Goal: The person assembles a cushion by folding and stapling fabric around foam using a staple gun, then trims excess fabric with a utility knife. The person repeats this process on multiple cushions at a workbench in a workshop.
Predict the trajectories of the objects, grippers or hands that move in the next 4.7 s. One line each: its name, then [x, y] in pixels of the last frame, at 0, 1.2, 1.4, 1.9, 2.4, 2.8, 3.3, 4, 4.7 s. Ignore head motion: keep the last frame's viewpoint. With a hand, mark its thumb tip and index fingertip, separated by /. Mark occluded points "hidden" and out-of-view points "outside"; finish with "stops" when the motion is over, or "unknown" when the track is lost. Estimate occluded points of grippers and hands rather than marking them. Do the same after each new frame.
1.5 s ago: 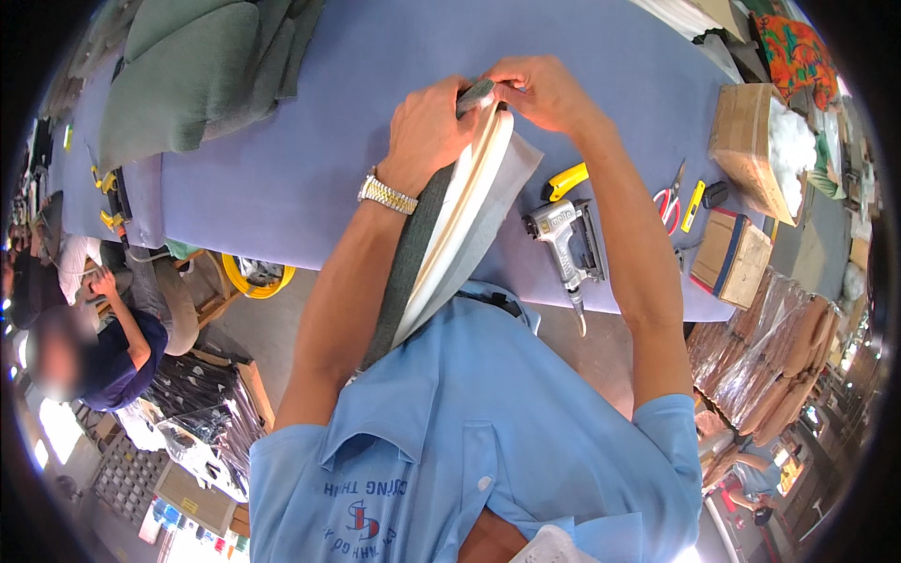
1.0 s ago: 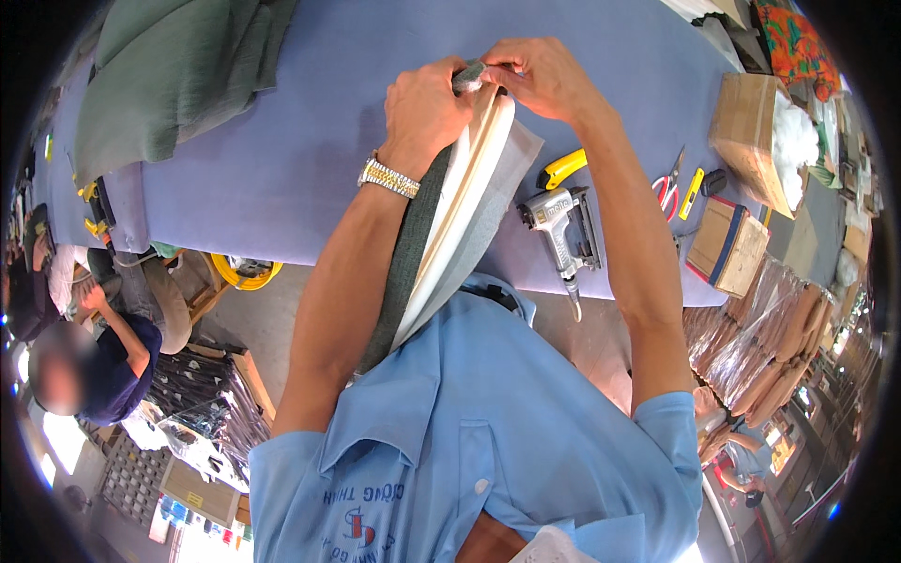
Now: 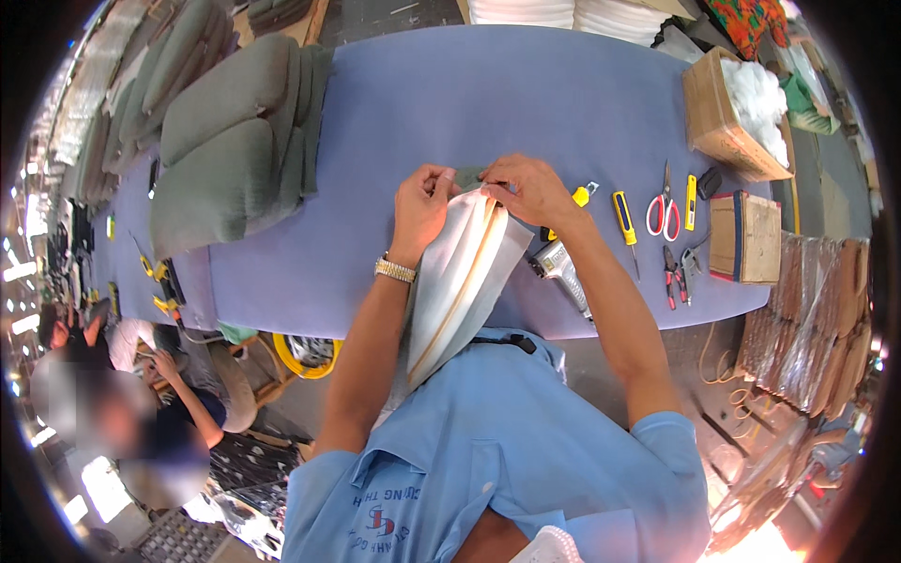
dark green fabric-covered foam cushion: [456, 274] [459, 280] [456, 279] [454, 286] [451, 283] [443, 273] [440, 269] [397, 292] [419, 312]
left hand: [454, 174]/[451, 177] [477, 193]/[471, 176] [475, 182]/[470, 170] [484, 195]/[479, 173] [451, 208]/[442, 192] [473, 231]/[476, 209] [482, 239]/[488, 212] [452, 277]/[463, 239] [473, 304]/[474, 268]
right hand: [485, 190]/[486, 186] [492, 180]/[489, 175] [486, 175]/[484, 170] [503, 173]/[493, 168] [475, 177]/[463, 159] [478, 181]/[467, 162] [475, 186]/[471, 169] [489, 265]/[472, 223] [508, 281]/[493, 254]

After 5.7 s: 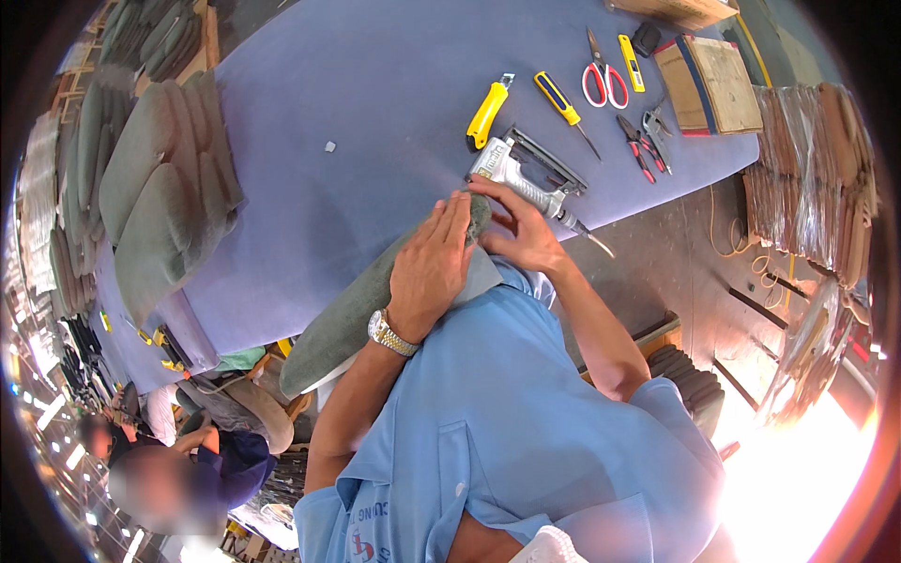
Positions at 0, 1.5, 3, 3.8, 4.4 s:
dark green fabric-covered foam cushion: [383, 296] [379, 286] [379, 288] [381, 262] [303, 306]
left hand: [472, 242]/[462, 193] [421, 232]/[419, 203] [413, 241]/[375, 197] [260, 397]/[284, 347] [195, 344]/[243, 296]
right hand: [478, 240]/[475, 187] [427, 185]/[416, 170] [426, 166]/[410, 165] [475, 98]/[466, 91] [364, 211]/[334, 186]

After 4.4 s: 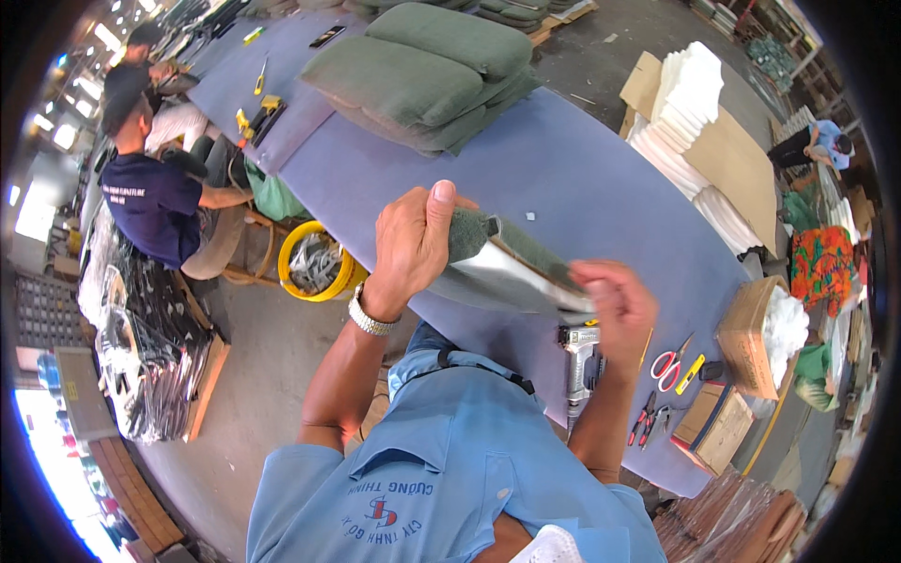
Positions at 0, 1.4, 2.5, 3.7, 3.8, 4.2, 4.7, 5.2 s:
dark green fabric-covered foam cushion: [507, 270] [532, 276] [528, 233] [547, 199] [545, 200] [530, 204] [527, 212] [536, 201]
left hand: [443, 180]/[463, 210] [612, 173]/[605, 206] [584, 153]/[587, 161] [560, 159]/[567, 171] [558, 159]/[566, 169] [586, 119]/[596, 127] [577, 163]/[588, 165] [573, 170]/[588, 155]
right hand: [588, 285]/[591, 259] [605, 213]/[598, 230] [587, 177]/[576, 188] [596, 159]/[582, 156] [583, 151]/[568, 148] [566, 157]/[570, 156] [560, 192]/[581, 186] [558, 393]/[596, 376]

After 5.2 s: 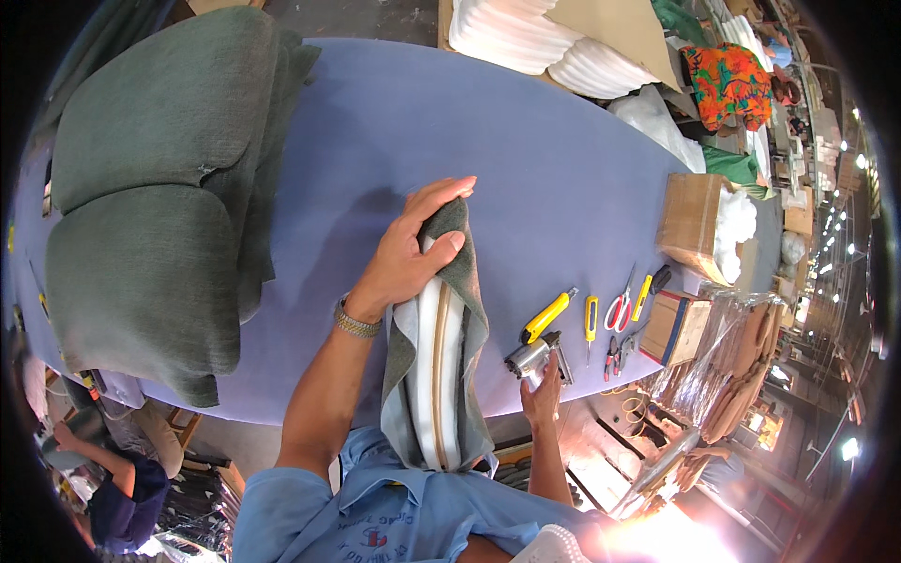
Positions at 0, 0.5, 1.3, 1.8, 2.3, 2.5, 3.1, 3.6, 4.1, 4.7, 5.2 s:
dark green fabric-covered foam cushion: [436, 345] [441, 344] [432, 332] [431, 321] [420, 321] [419, 321] [445, 345] [423, 369] [479, 460] [514, 509] [526, 450]
silver pneumatic staple gun: [536, 362] [569, 334] [523, 280] [510, 268] [500, 242] [495, 252] [533, 318] [537, 402] stops
left hand: [460, 238]/[470, 184] [461, 241]/[476, 184] [453, 249]/[469, 186] [445, 249]/[464, 182] [442, 245]/[457, 174] [438, 247]/[454, 173] [437, 179]/[457, 161] [350, 162]/[386, 166] [440, 407]/[458, 335] outside/[561, 472] [425, 560]/[386, 547]
right hand: [526, 384]/[554, 354] [547, 354]/[559, 321] [525, 320]/[507, 229] [507, 301]/[496, 220] [495, 283]/[482, 205] [489, 285]/[480, 206] [520, 327]/[527, 267] [504, 361]/[518, 325] [464, 438]/[481, 420] [549, 490]/[533, 470] [430, 561]/[431, 538]

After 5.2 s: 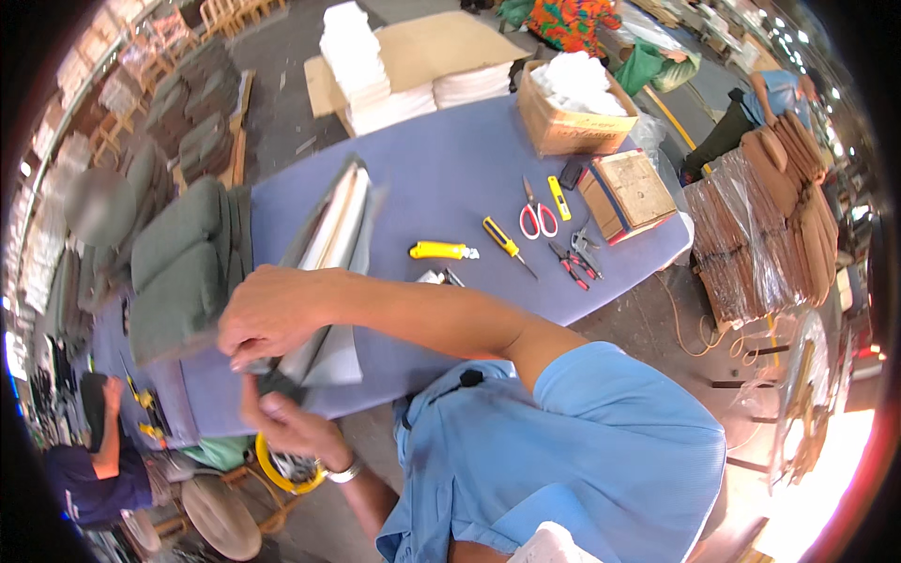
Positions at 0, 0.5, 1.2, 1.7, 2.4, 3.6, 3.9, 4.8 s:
dark green fabric-covered foam cushion: [318, 274] [365, 304] [366, 308] [369, 305] [308, 368] [272, 352] [357, 338] [385, 328]
large yellow utility knife: [441, 251] [441, 251] [465, 239] [507, 178] [467, 213] [337, 263] [406, 259] [431, 250]
left hand: [264, 394]/[242, 376] [387, 394]/[355, 385] [357, 378]/[365, 406] [364, 379]/[368, 399] [250, 405]/[238, 362] [201, 165]/[248, 228] [341, 208]/[359, 225] [374, 248]/[373, 235]
right hand: [250, 369]/[257, 350] [381, 325]/[377, 322] [464, 247]/[466, 232] [483, 196]/[484, 196] [443, 232]/[413, 232] [296, 297]/[294, 311] [386, 248]/[371, 274] [401, 228]/[395, 229]

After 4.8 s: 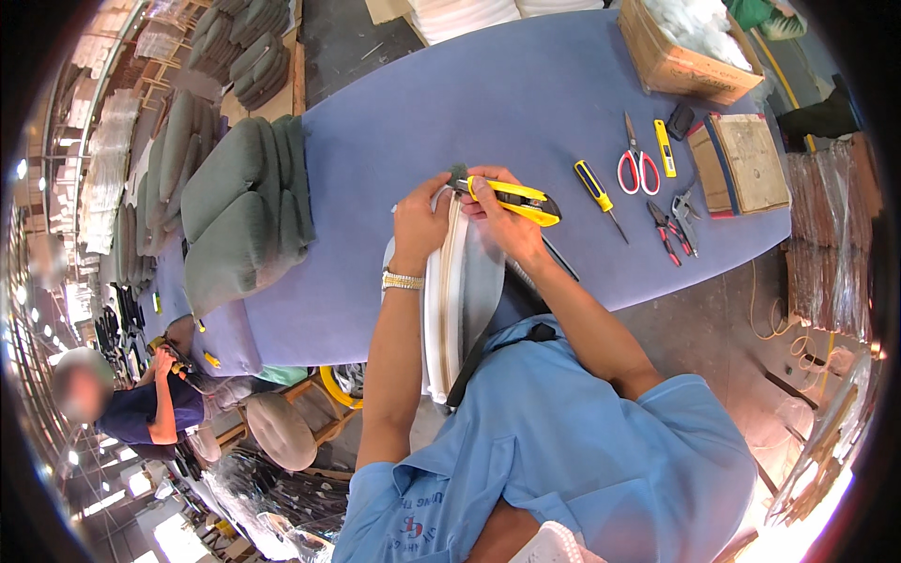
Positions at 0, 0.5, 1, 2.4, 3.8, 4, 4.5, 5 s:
large yellow utility knife: [514, 200] [516, 202] [521, 197] [482, 214] [470, 230] [472, 232] [481, 226] [479, 232]
right hand: [478, 178]/[472, 174] [484, 182]/[480, 178] [485, 179]/[479, 177] [457, 203]/[472, 180] [453, 214]/[462, 191] [455, 216]/[464, 193] [457, 217]/[469, 197] [459, 220]/[471, 199]

